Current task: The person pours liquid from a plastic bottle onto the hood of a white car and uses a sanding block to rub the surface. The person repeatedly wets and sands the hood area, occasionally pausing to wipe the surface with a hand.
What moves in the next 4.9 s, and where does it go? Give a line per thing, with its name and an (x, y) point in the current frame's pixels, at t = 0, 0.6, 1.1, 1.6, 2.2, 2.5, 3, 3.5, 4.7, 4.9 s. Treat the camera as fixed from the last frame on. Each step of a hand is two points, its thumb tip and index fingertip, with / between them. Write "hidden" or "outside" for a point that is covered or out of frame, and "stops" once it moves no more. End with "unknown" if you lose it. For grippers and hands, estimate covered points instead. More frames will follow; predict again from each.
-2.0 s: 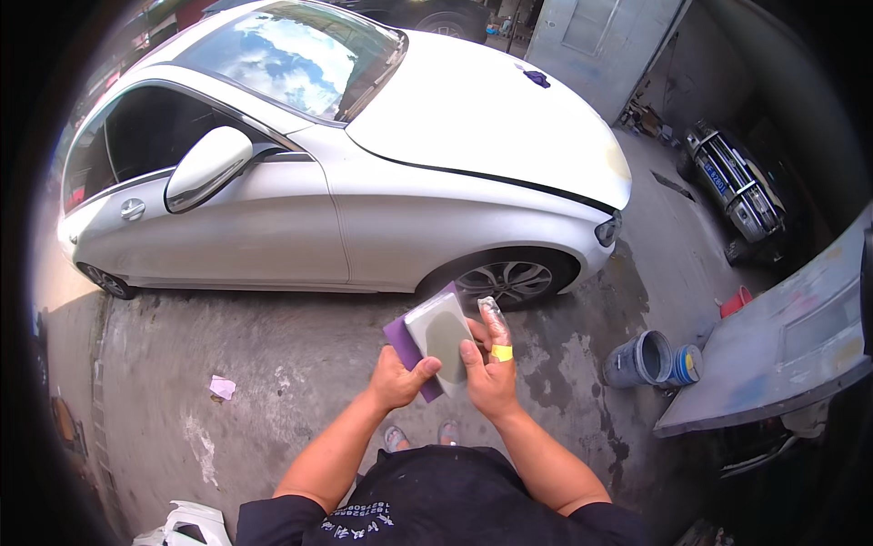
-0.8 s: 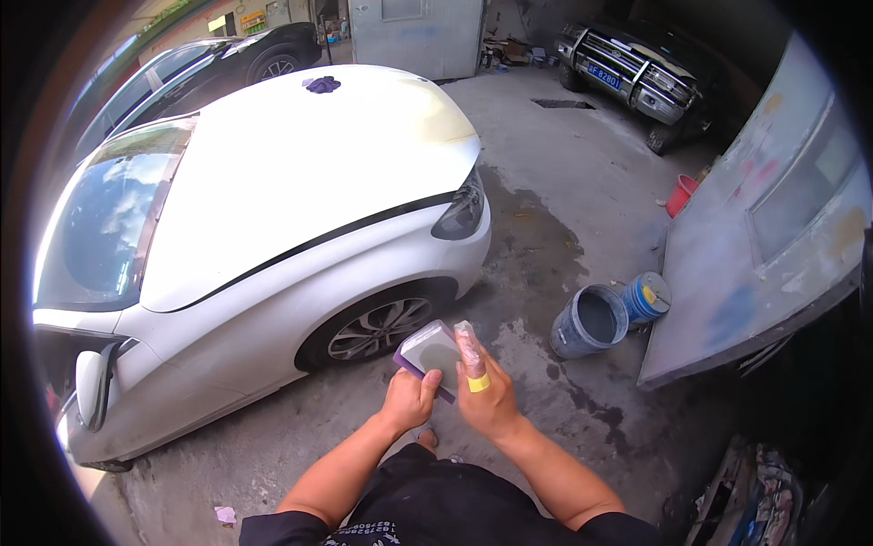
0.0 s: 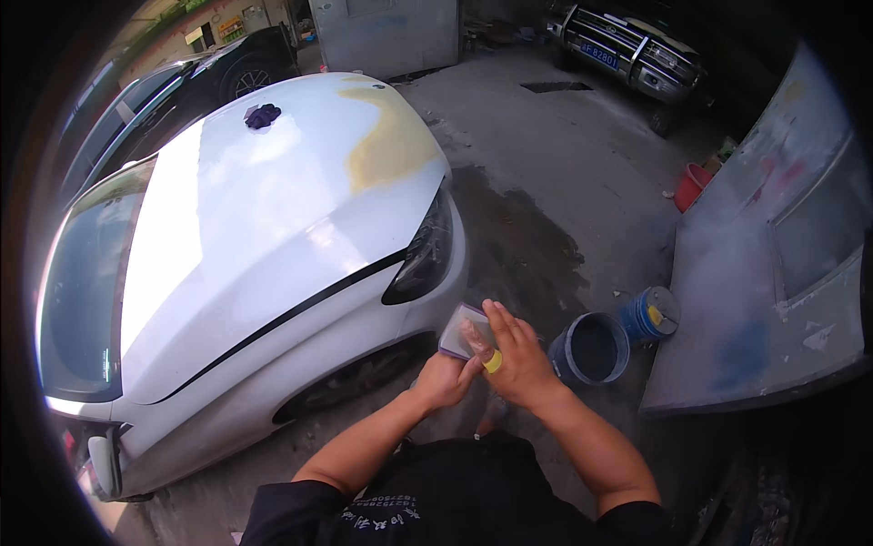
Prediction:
grey sanding block with purple sandpaper: (464, 332) (509, 248) (496, 188) (514, 151) (511, 153) (494, 124) (397, 54) (400, 159) (392, 174) (355, 172)
clear plastic water bottle: (411, 382) (494, 297) (487, 218) (495, 167) (489, 112) (462, 108) (364, 107) (281, 202) (281, 226) (282, 224)
left hand: (480, 360)/(476, 360) (509, 264)/(489, 240) (497, 188)/(488, 183) (495, 148)/(475, 147) (461, 94)/(460, 96) (445, 94)/(428, 90) (379, 113)/(351, 107) (305, 186)/(283, 198) (297, 209)/(281, 225) (300, 207)/(283, 221)
right hand: (480, 358)/(467, 321) (521, 272)/(517, 210) (505, 203)/(499, 156) (520, 150)/(507, 132) (519, 140)/(497, 151) (501, 110)/(484, 120) (406, 67)/(391, 33) (415, 169)/(392, 145) (409, 180)/(381, 161) (373, 180)/(344, 157)

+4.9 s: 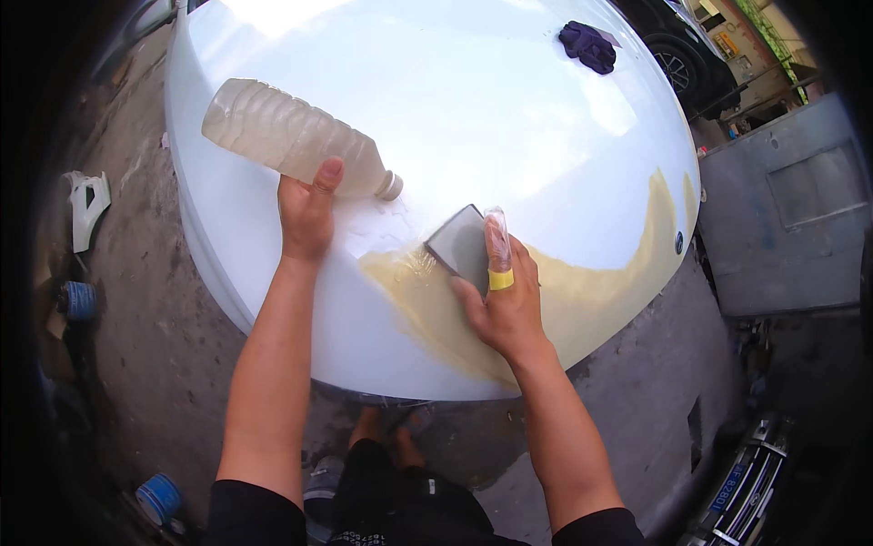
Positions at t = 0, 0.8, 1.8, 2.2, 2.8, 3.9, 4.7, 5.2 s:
grey sanding block with purple sandpaper: (465, 248) (467, 320) (447, 239) (428, 247) (438, 287) (432, 247) (429, 280) (429, 224)
clear plastic water bottle: (299, 139) (296, 137) (296, 133) (292, 129) (274, 128) (285, 134) stops
left hand: (332, 161)/(329, 134) (331, 154)/(332, 134) (334, 149)/(332, 129) (336, 146)/(329, 124) (311, 138)/(311, 117) (320, 146)/(321, 126) stops
right hand: (463, 284)/(489, 220) (464, 348)/(482, 302) (447, 272)/(448, 214) (430, 282)/(426, 226) (437, 317)/(438, 264) (437, 279)/(416, 238) (429, 311)/(409, 274) (429, 255)/(417, 204)

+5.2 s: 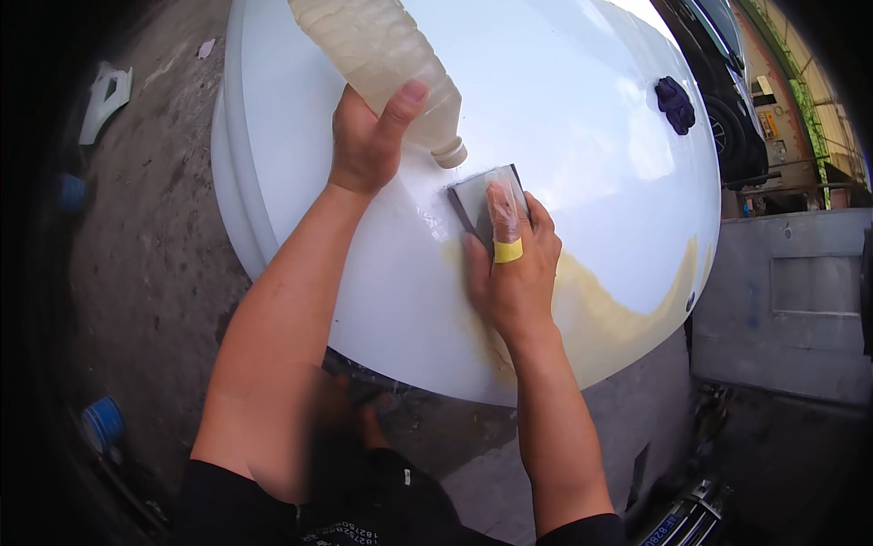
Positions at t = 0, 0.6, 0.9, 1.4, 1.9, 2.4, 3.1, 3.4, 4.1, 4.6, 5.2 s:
grey sanding block with purple sandpaper: (488, 210) (477, 289) (512, 252) (498, 312) (503, 312) (508, 306) (478, 320) (455, 270) (468, 321) (494, 336) (526, 250)
left hand: (422, 84)/(414, 63) (411, 86)/(407, 67) (413, 85)/(407, 65) (397, 87)/(392, 61) (392, 85)/(389, 62) (396, 80)/(392, 56) (392, 79)/(390, 59) (411, 76)/(408, 62) (407, 82)/(399, 65) (412, 89)/(406, 74) (398, 79)/(390, 58)
right hand: (475, 242)/(486, 186) (463, 325)/(467, 283) (495, 285)/(515, 239) (479, 343)/(499, 305) (488, 344)/(508, 307) (496, 339)/(511, 303) (471, 355)/(474, 322) (458, 308)/(449, 270) (467, 338)/(458, 309) (484, 371)/(490, 338) (509, 283)/(531, 237)

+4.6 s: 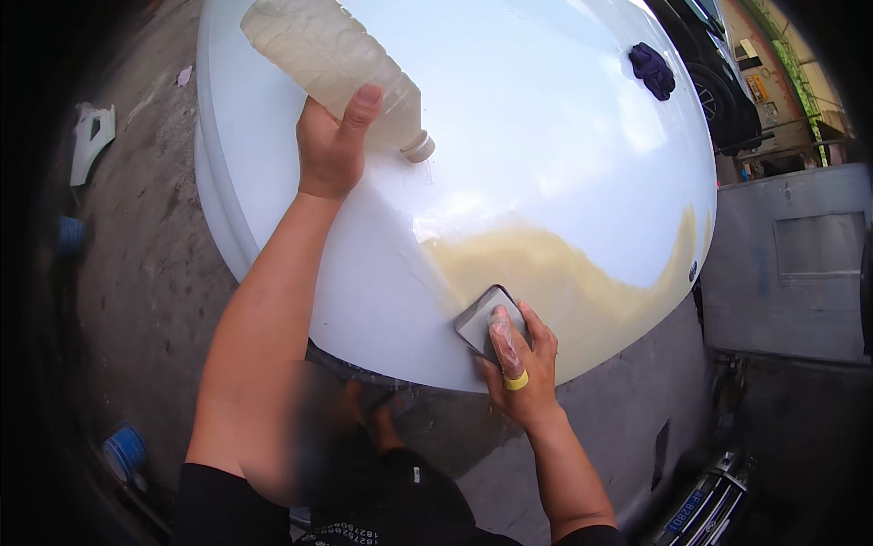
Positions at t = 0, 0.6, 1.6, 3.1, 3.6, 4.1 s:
grey sanding block with purple sandpaper: (491, 324) (514, 233) (558, 230) (489, 318) (483, 332) (516, 308)
clear plastic water bottle: (337, 74) (333, 65) (415, 104) (414, 98) stops
left hand: (373, 89)/(370, 75) (359, 81)/(353, 61) (443, 133)/(440, 104) (437, 112)/(435, 92) (435, 106)/(434, 91) (424, 103)/(428, 92)
right hand: (486, 360)/(487, 327) (502, 269)/(516, 220) (539, 257)/(572, 211) (488, 342)/(488, 318) (479, 355)/(481, 333) (509, 334)/(514, 306)

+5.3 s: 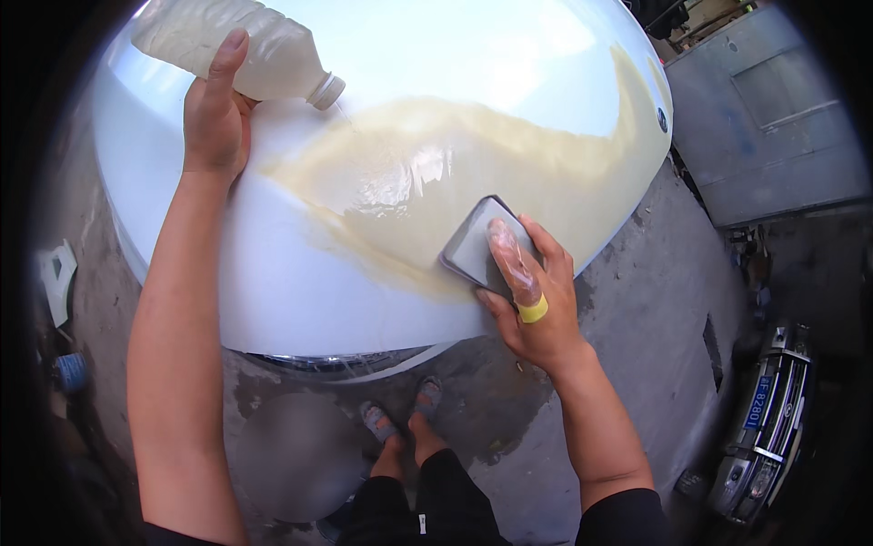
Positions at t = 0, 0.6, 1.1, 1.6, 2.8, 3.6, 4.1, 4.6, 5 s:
grey sanding block with purple sandpaper: (487, 246) (422, 190) (422, 207) (437, 228) (440, 243) (509, 312) (514, 311) (516, 315) (517, 285)
left hand: (237, 38)/(260, 28) (229, 42)/(258, 38) (233, 39)/(261, 34) (238, 34)/(262, 31) (244, 30)/(272, 23) (231, 38)/(257, 37) (227, 38)/(251, 37) (225, 32)/(248, 29) (213, 39)/(237, 36)
right hand: (488, 291)/(488, 239) (429, 250)/(413, 186) (434, 248)/(403, 207) (450, 280)/(429, 233) (454, 281)/(429, 244) (512, 332)/(508, 310) (505, 330)/(514, 305) (507, 339)/(519, 318) (509, 323)/(532, 289)

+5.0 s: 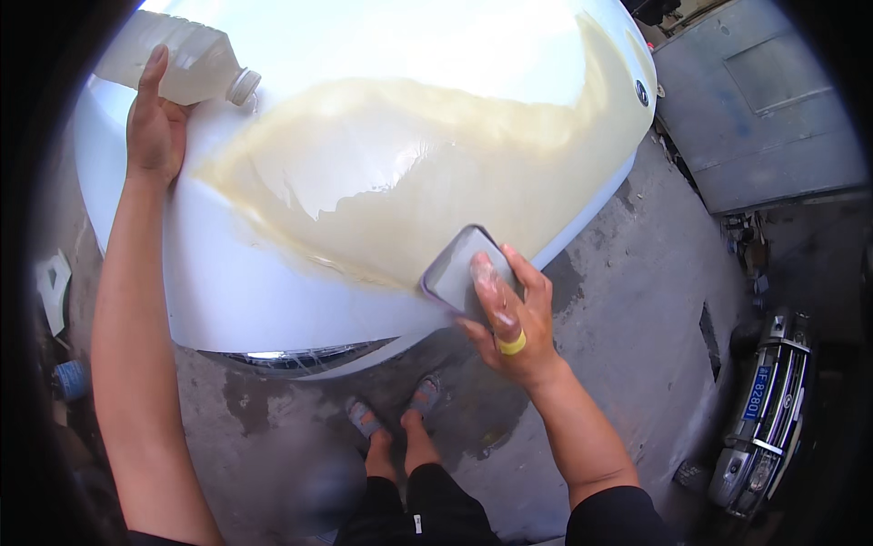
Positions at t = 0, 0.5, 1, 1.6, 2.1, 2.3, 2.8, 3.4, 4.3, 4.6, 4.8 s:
grey sanding block with purple sandpaper: (468, 274) (477, 299) (473, 292) (426, 150) (383, 109) (391, 159) (403, 183) (380, 147) (389, 130) (442, 162) (396, 112)
clear plastic water bottle: (173, 59) (178, 57) (175, 55) (169, 63) (166, 68) (159, 75) (153, 78) (154, 75) (149, 88) stops
left hand: (159, 54)/(188, 45) (164, 53)/(190, 44) (164, 48)/(195, 41) (167, 57)/(197, 48) (160, 61)/(190, 54) (155, 66)/(183, 60) (151, 67)/(179, 61) (161, 65)/(189, 52) (150, 81)/(174, 68) (139, 86)/(168, 74) (145, 82)/(174, 71)
right hand: (466, 316)/(477, 278) (464, 331)/(482, 296) (461, 324)/(472, 287) (429, 201)/(430, 120) (393, 158)/(380, 78) (407, 217)/(383, 143) (427, 234)/(396, 167) (409, 201)/(362, 132) (421, 175)/(363, 108) (468, 205)/(423, 148) (426, 160)/(375, 91)

